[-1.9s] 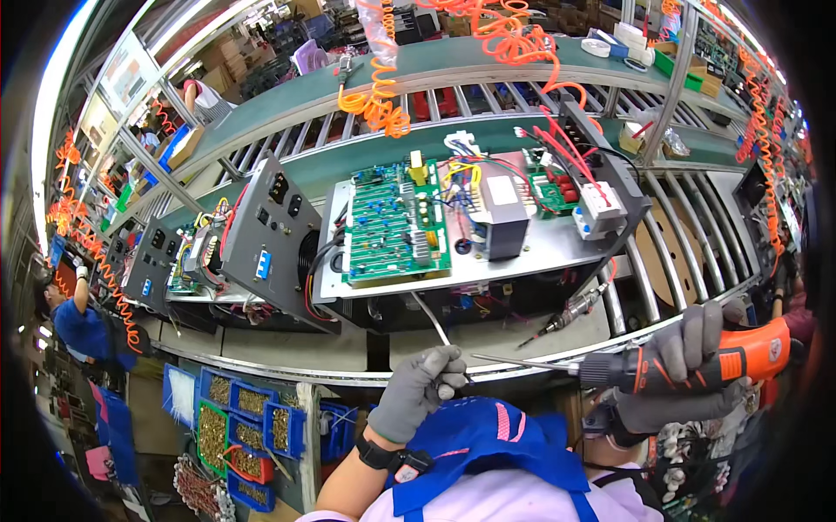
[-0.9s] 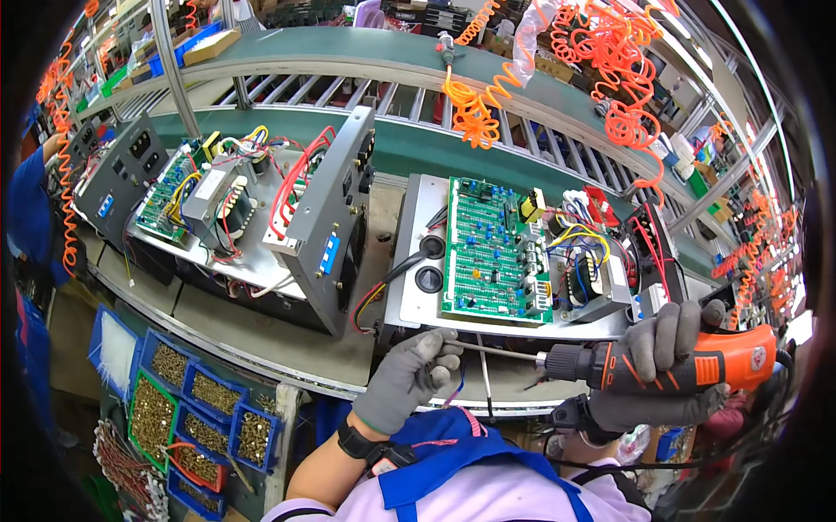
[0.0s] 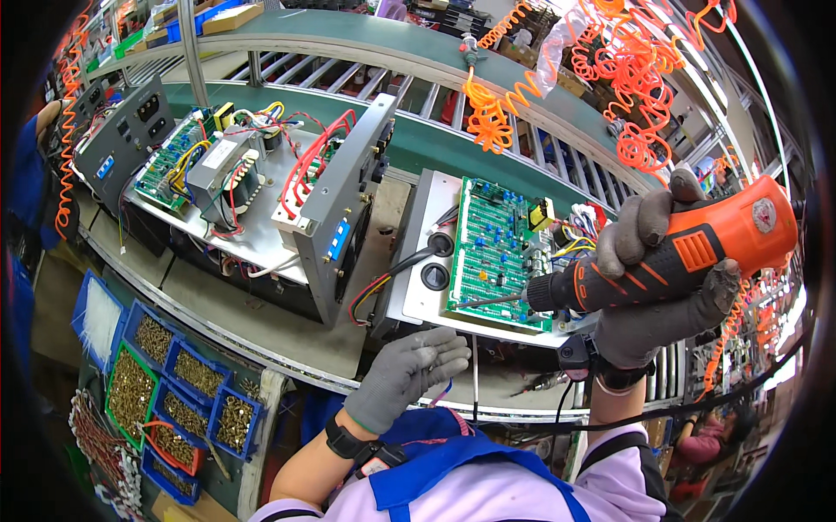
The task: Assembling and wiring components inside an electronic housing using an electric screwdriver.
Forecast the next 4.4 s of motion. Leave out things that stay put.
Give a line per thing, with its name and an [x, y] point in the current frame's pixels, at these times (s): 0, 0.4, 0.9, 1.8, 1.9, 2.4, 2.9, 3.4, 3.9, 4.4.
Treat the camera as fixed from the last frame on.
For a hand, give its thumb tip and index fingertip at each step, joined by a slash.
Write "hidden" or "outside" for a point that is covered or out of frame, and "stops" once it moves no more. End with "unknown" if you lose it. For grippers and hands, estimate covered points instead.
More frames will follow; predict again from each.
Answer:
orange and black electric screwdriver: [660, 258] [653, 247] [645, 229] [724, 328] [715, 388] [714, 409] [724, 327] [720, 308] [706, 249] [727, 342]
left hand: [433, 351]/[451, 334] [432, 346]/[448, 336] [441, 346]/[457, 338] [441, 341]/[457, 341] [448, 341]/[466, 349] [500, 351]/[508, 362] [497, 361]/[505, 357] [479, 359]/[487, 358] [477, 351]/[482, 359] [473, 363]/[483, 361]
right hand: [741, 269]/[673, 161] [738, 253]/[664, 150] [731, 255]/[635, 132] [766, 357]/[775, 214] [738, 427]/[772, 328] [729, 443]/[755, 369] [744, 334]/[726, 269] [741, 319]/[717, 250] [719, 252]/[682, 202] [762, 359]/[770, 278]

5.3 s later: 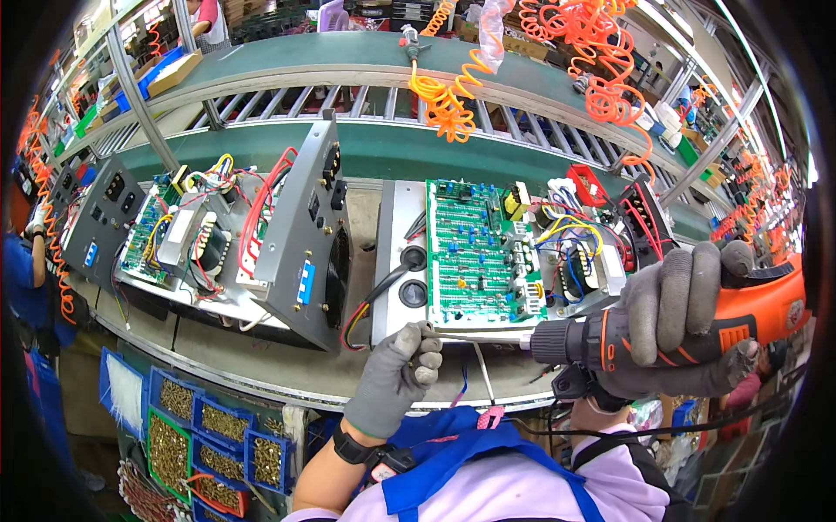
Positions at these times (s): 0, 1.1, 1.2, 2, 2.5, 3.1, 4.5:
orange and black electric screwdriver: [679, 326] [494, 89] [495, 86] [636, 245] [624, 207] [512, 63] [513, 40]
left hand: [406, 326]/[426, 329] [376, 305]/[406, 315] [377, 306]/[406, 315] [398, 282]/[422, 292] [403, 259]/[426, 271] [438, 282]/[455, 268] [240, 408]/[236, 404]
right hand: [733, 360]/[742, 226] [514, 52]/[476, 39] [509, 51]/[474, 39] [738, 246]/[690, 90] [725, 190]/[683, 91] [510, 27]/[505, 18] [505, 12]/[505, 18]

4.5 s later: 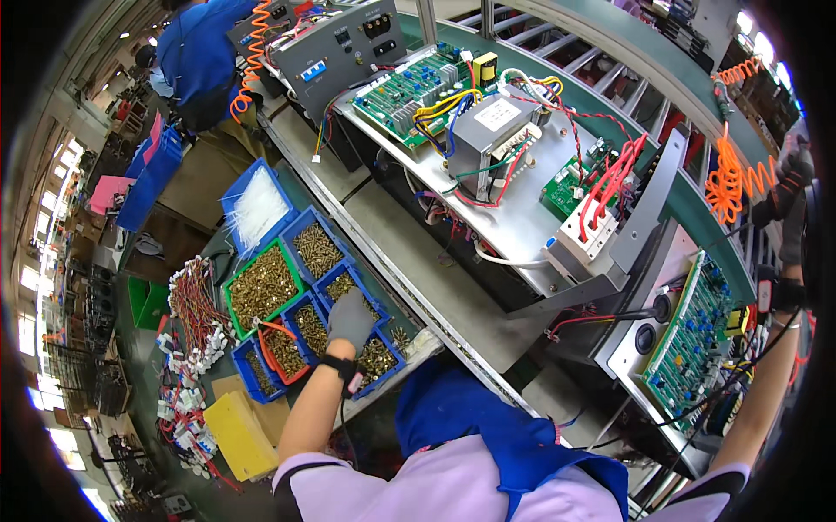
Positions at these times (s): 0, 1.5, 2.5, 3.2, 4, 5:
orange and black electric screwdriver: [792, 183] [712, 506] hidden [786, 205] [765, 190] [779, 186]
left hand: [363, 306]/[361, 300] [653, 344]/[651, 360] [639, 412]/[665, 352] [626, 395]/[656, 348] [629, 396]/[659, 349] [634, 399]/[660, 349]

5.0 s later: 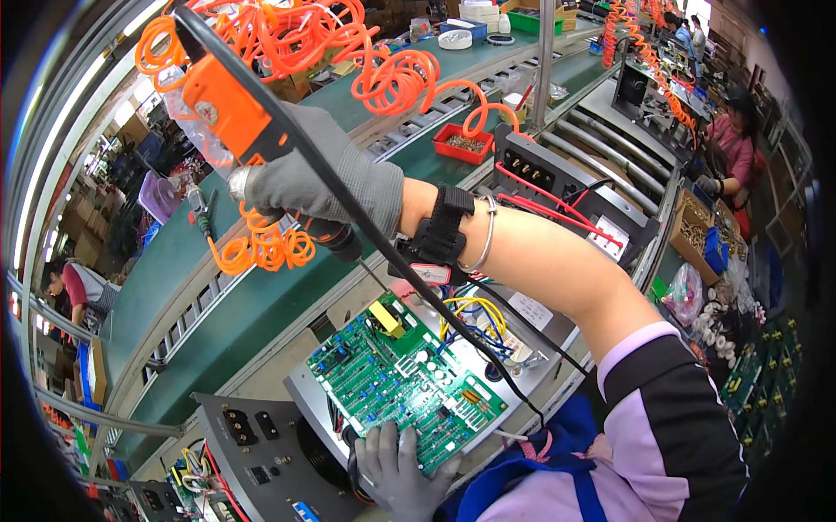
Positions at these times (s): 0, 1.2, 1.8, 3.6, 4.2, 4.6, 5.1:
orange and black electric screwdriver: [268, 150] hidden [688, 310] [710, 308] stops
left hand: [458, 457]/[408, 433] [451, 447]/[405, 428] [404, 478]/[341, 502] [337, 468]/[330, 467] [341, 458]/[328, 453] [348, 448]/[333, 444] [377, 460]/[362, 460]
right hand: [232, 194]/[242, 158] [785, 320]/[778, 271] [681, 321]/[682, 309] unknown

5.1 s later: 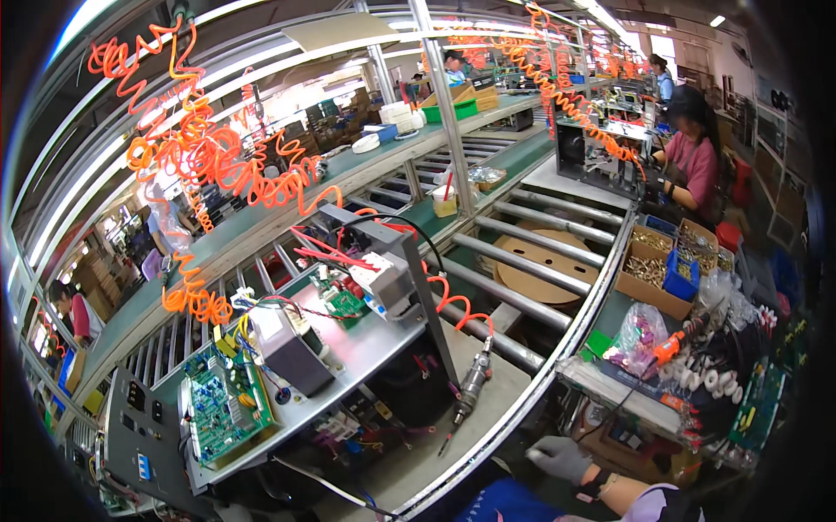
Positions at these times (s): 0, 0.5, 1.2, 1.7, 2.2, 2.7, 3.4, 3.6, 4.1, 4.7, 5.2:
left hand: [284, 515]/[268, 510] [282, 506]/[265, 496] [255, 519]/[234, 509] [245, 511]/[224, 502] outside/[270, 515] [419, 510]/[412, 495] outside outside/[389, 517] outside unknown
right hand: [533, 454]/[534, 453] [569, 457]/[567, 454] [638, 358]/[637, 340] [645, 346]/[643, 338] [649, 339]/[648, 336] [605, 361]/[603, 354] [426, 462]/[418, 445] [435, 460]/[427, 442] [434, 521]/[424, 520] [432, 520]/[424, 518] outside

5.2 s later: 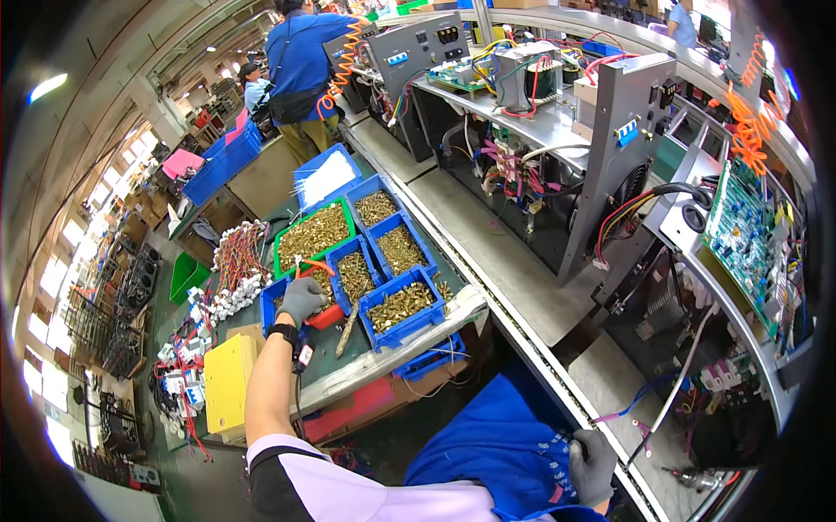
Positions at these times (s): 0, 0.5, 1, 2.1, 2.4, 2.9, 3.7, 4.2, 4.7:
left hand: [323, 300]/[318, 295] [340, 292]/[347, 281] [518, 427]/[524, 411] [423, 305]/[428, 303] [615, 417]/[619, 408] [633, 413]/[638, 401] [432, 304]/[437, 288] [321, 240]/[315, 228] [283, 232]/[286, 228]
right hand: [575, 447]/[579, 438] [560, 441]/[555, 433] [543, 405]/[513, 409] [657, 455]/[662, 446] [654, 445]/[663, 434] [657, 450]/[666, 438] [638, 457]/[644, 442] [602, 439]/[609, 424] [586, 427]/[592, 413]

